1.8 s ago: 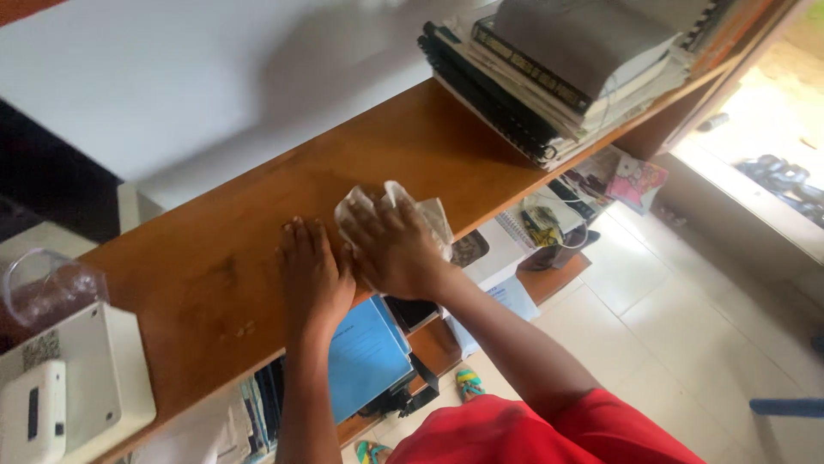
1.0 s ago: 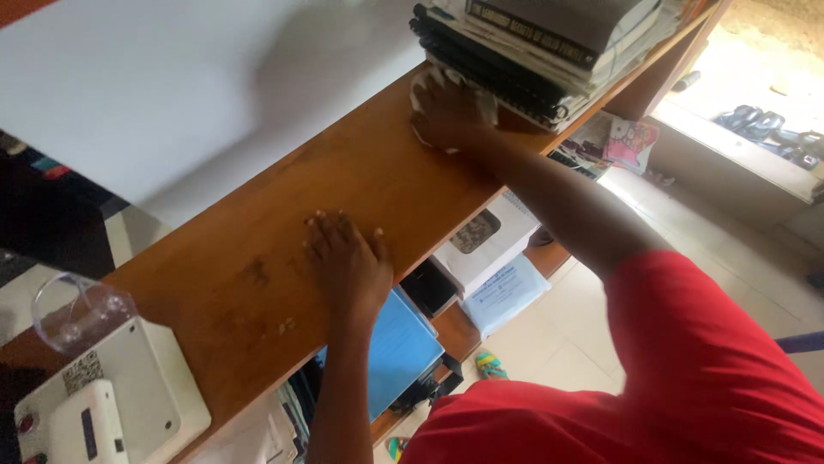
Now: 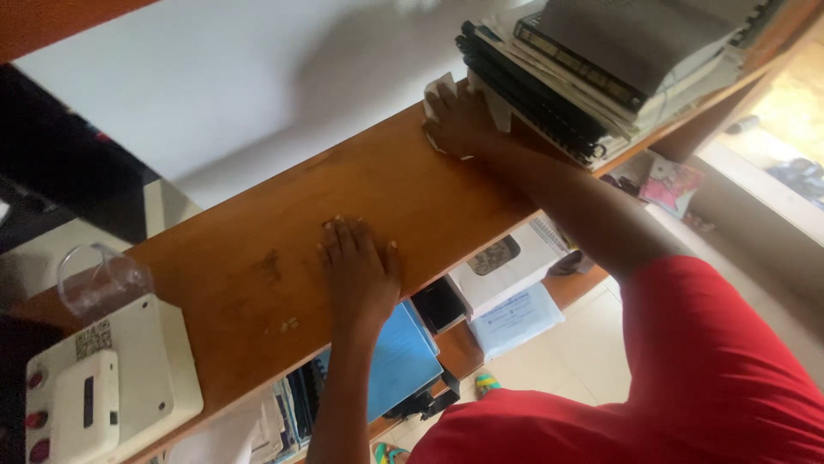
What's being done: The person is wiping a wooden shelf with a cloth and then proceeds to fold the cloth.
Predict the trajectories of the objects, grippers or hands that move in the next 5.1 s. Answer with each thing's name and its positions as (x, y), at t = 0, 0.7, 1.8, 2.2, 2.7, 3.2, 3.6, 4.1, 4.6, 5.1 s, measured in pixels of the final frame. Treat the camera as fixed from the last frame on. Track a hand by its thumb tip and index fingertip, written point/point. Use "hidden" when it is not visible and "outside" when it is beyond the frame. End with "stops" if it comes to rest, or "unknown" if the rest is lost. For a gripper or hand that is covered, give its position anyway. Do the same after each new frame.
white wiping cloth: (461, 113) (433, 182) (436, 195) (420, 193) (487, 192) (519, 159) (449, 209) (534, 163) (461, 179) (432, 223)
left hand: (387, 245)/(351, 222) (393, 246)/(359, 223) (403, 243)/(344, 212) (401, 243)/(346, 212) (398, 243)/(354, 219) (399, 240)/(358, 220) (402, 240)/(360, 220) (406, 242)/(358, 216) (401, 238)/(356, 217) (360, 238)/(320, 214)
right hand: (425, 130)/(424, 102) (408, 218)/(384, 185) (409, 240)/(383, 201) (390, 237)/(368, 183) (448, 228)/(431, 181) (466, 172)/(478, 139) (420, 232)/(408, 189) (505, 186)/(497, 155) (421, 201)/(421, 162) (403, 266)/(373, 225)

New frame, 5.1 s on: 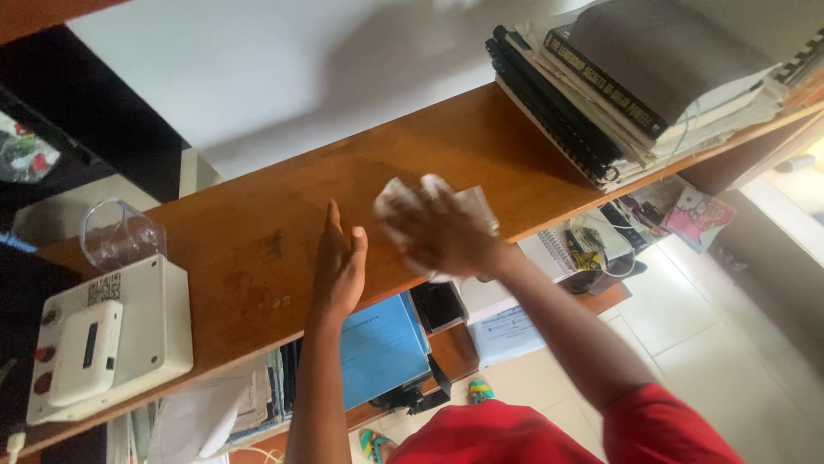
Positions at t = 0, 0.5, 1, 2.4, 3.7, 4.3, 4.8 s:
white wiping cloth: (434, 222) (514, 135) (445, 132) (365, 248) (392, 209) (510, 144) (494, 199)
left hand: (359, 227)/(329, 198) (299, 228)/(306, 203) (292, 232)/(304, 208) (283, 229)/(295, 207) (291, 224)/(298, 207) (287, 227)/(294, 210) (319, 220)/(329, 203)
right hand: (400, 260)/(376, 216) (484, 146)/(484, 113) (414, 144)/(413, 114) (343, 284)/(317, 247) (365, 243)/(345, 208) (483, 158)/(479, 126) (444, 205)/(462, 167)

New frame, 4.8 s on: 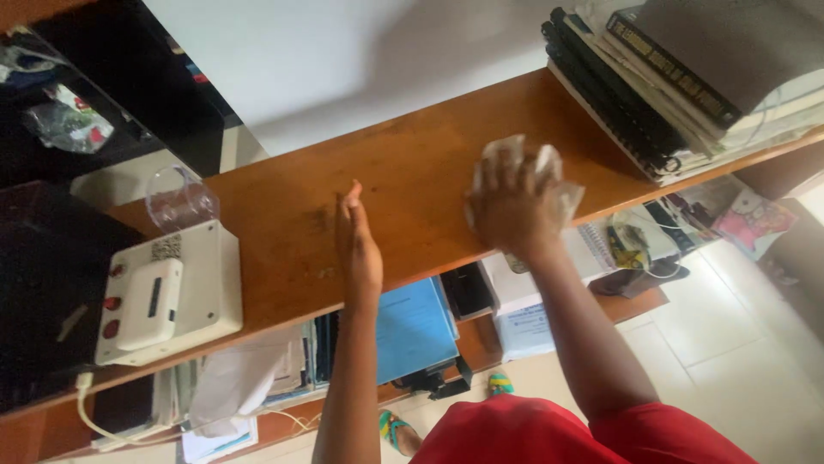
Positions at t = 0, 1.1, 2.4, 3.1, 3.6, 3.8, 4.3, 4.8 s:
white wiping cloth: (523, 184) (515, 157) (553, 160) (466, 197) (542, 158) (490, 176) (505, 178) (561, 151)
left hand: (350, 199)/(357, 185) (370, 201)/(353, 182) (360, 200)/(362, 183) (368, 200)/(367, 181) (364, 200)/(367, 185) (355, 202)/(366, 190) (349, 204)/(368, 192) (357, 197)/(359, 180)
right hand: (471, 190)/(491, 151) (476, 186)/(473, 152) (498, 166)/(522, 132) (432, 235)/(418, 197) (491, 167)/(505, 131) (448, 203)/(451, 160) (468, 213)/(464, 181) (506, 148)/(524, 121)

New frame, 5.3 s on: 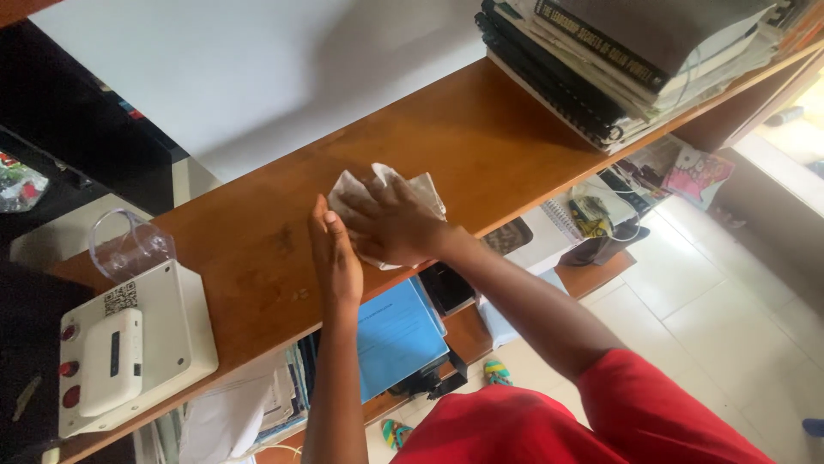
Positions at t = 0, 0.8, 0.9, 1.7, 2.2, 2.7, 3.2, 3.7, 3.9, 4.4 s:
white wiping cloth: (388, 210) (535, 144) (532, 160) (510, 180) (479, 155) (435, 164) (466, 113) (417, 154) (447, 113) (416, 114)
left hand: (328, 215)/(321, 195) (315, 223)/(315, 202) (318, 223)/(316, 203) (332, 212)/(331, 192) (373, 193)/(345, 179) (374, 201)/(344, 185) (422, 211)/(370, 189) (431, 228)/(374, 197) (425, 225)/(369, 199) (404, 222)/(354, 200)
right hand: (355, 247)/(340, 207) (487, 155)/(492, 125) (476, 172)/(489, 134) (472, 207)/(462, 168) (433, 173)/(440, 135) (416, 210)/(392, 172) (429, 137)/(429, 98) (396, 182)/(377, 157) (416, 128)/(413, 103) (368, 132)/(369, 102)

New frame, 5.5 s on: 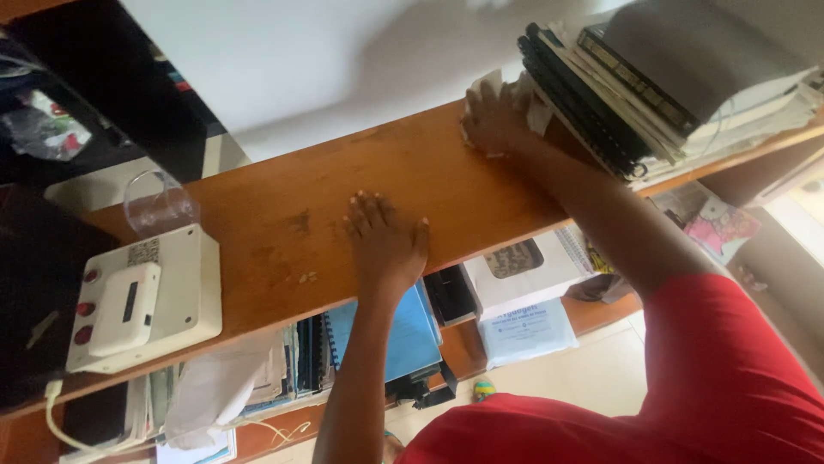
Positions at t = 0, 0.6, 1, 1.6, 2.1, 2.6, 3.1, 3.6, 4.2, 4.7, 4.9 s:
white wiping cloth: (502, 111) (395, 156) (402, 128) (414, 203) (425, 126) (416, 202) (531, 167) (489, 193) (544, 177) (559, 154) (537, 169)
left hand: (422, 220)/(376, 193) (424, 219)/(373, 193) (426, 217)/(377, 192) (421, 212)/(365, 184) (424, 218)/(386, 192) (420, 207)/(373, 175) (420, 216)/(383, 190) (423, 215)/(388, 191) (419, 205)/(392, 190) stops
right hand: (465, 131)/(462, 102) (371, 186)/(350, 161) (372, 152)/(358, 125) (391, 257)/(357, 208) (392, 148)/(381, 118) (395, 251)/(374, 214) (491, 197)/(492, 164) (452, 210)/(457, 171) (514, 212)/(492, 196) (524, 168)/(527, 132) (486, 185)/(493, 146)

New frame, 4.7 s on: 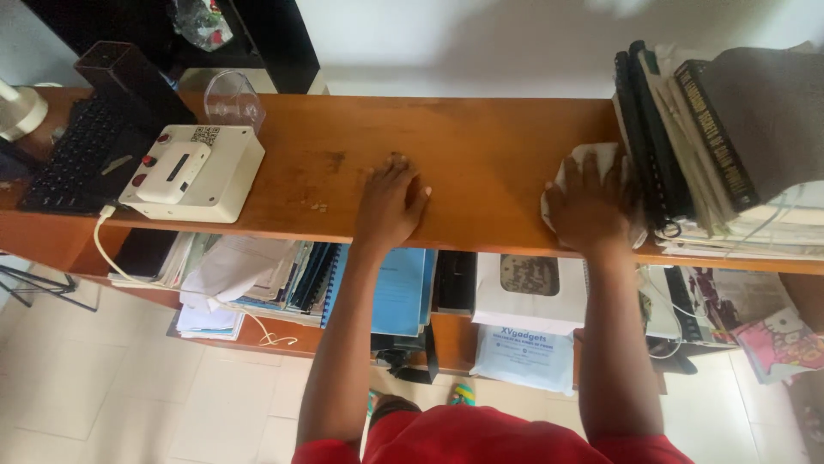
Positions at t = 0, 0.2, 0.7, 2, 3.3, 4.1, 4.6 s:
white wiping cloth: (591, 192) (558, 197) (440, 184) (472, 188) (363, 164) (375, 123) (350, 188)
left hand: (426, 190)/(414, 167) (426, 188)/(412, 166) (420, 179)/(403, 157) (400, 172)/(402, 168) (338, 192)/(310, 150) (331, 184)/(314, 156) (333, 181)/(313, 153)
right hand: (549, 193)/(568, 159) (501, 194)/(525, 160) (393, 230)/(403, 170) (424, 198)/(437, 164) (336, 193)/(328, 159) (337, 145)/(338, 111) (307, 220)/(303, 199)

